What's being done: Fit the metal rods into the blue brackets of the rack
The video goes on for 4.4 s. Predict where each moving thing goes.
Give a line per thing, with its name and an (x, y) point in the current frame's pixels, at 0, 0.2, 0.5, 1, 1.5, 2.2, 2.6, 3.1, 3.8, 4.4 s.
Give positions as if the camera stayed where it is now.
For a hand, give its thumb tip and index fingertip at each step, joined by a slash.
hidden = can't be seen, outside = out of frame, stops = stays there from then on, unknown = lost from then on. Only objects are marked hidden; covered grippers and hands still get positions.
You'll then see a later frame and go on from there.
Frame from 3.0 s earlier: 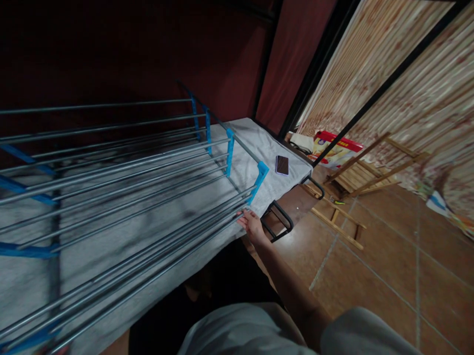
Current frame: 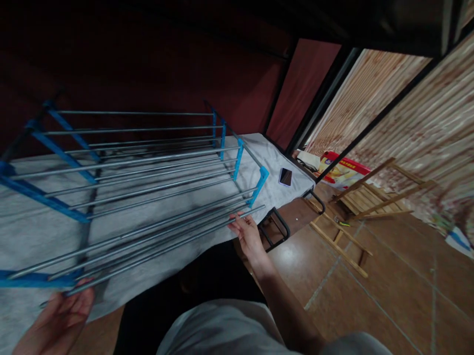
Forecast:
loose metal rod: (181, 244) (177, 248) (177, 250) (177, 256) (179, 256) (180, 253) (175, 256) (165, 260) (191, 238) (243, 219)
right hand: (237, 218)/(240, 218) (241, 217)/(240, 220) (236, 222)/(236, 225) (239, 225)/(238, 231) (231, 232)/(231, 233) (236, 229)/(236, 228) (247, 226)/(247, 224) (247, 231)/(246, 228) (246, 206)/(245, 200) (249, 220)/(248, 196)

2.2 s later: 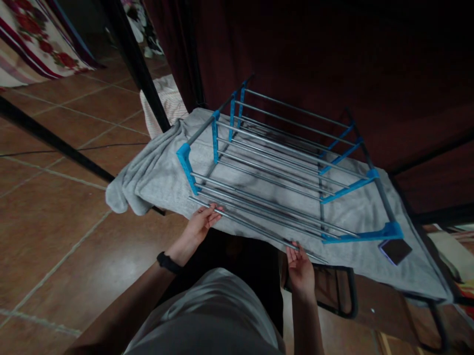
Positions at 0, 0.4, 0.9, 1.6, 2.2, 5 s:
loose metal rod: (250, 226) (246, 225) (241, 222) (274, 227) (398, 285) (255, 227)
left hand: (216, 207)/(212, 211) (202, 201)/(202, 201) (207, 201)/(204, 196) (206, 209)/(206, 206) (237, 235)/(239, 232) (196, 207)/(197, 203)
right hand: (300, 248)/(300, 247) (311, 254)/(312, 253) (306, 258)/(306, 255) (355, 250)/(352, 240) (412, 295)/(430, 266) (337, 255)/(332, 255)

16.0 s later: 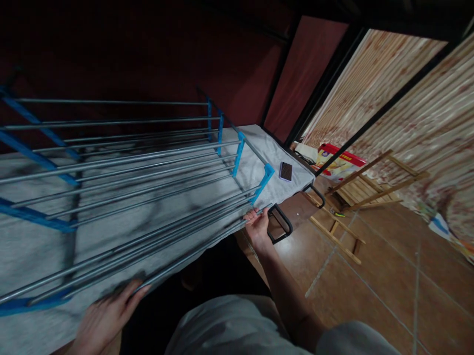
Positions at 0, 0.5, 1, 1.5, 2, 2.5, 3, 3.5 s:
loose metal rod: (204, 247) (211, 243) (219, 238) (215, 184) (181, 260) (195, 257) (197, 257) (195, 251)
right hand: (267, 208)/(259, 214) (245, 219)/(238, 224) (219, 238)/(217, 237) (215, 239)/(211, 234) (197, 259)/(195, 253) (202, 259)/(198, 255) (204, 258)/(199, 254) (220, 241)/(212, 238)

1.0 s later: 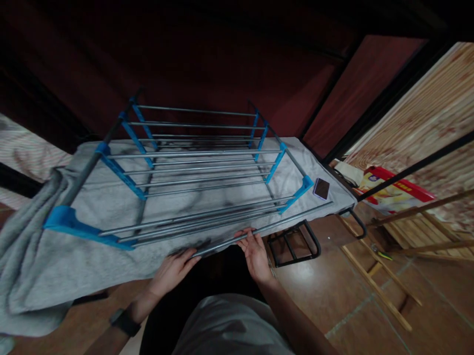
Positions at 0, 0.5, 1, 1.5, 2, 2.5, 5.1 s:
loose metal rod: (248, 235) (258, 184) (214, 244) (224, 246) (225, 246) (224, 240) (216, 234)
left hand: (197, 259)/(198, 255) (193, 257)/(201, 250) (194, 261)/(201, 257) (195, 268)/(204, 261) (187, 259)/(199, 248) (182, 255)/(189, 247) (131, 257)/(130, 254)
right hand: (250, 234)/(248, 233) (250, 232)/(246, 227) (227, 247)/(226, 242) (230, 249)/(226, 245) (230, 249)/(226, 244) (247, 238)/(240, 234) (279, 216)/(276, 218)

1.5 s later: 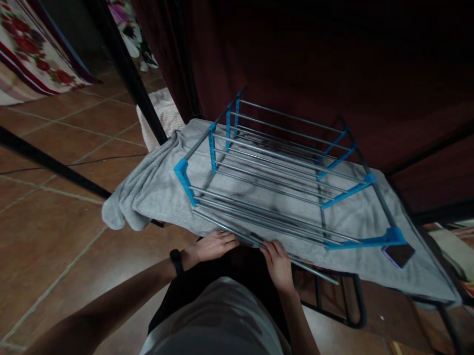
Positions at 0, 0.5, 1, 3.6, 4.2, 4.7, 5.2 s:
loose metal rod: (259, 244) (260, 245) (261, 239) (256, 229) (253, 232) stops
left hand: (231, 247)/(239, 246) (227, 236)/(238, 233) (225, 230)/(231, 227) (193, 211)/(194, 208) (196, 211)/(194, 210) stops
right hand: (264, 250)/(261, 244) (264, 250)/(261, 244) (282, 250)/(277, 242) (326, 249)/(321, 248) (325, 254)/(318, 249) unknown

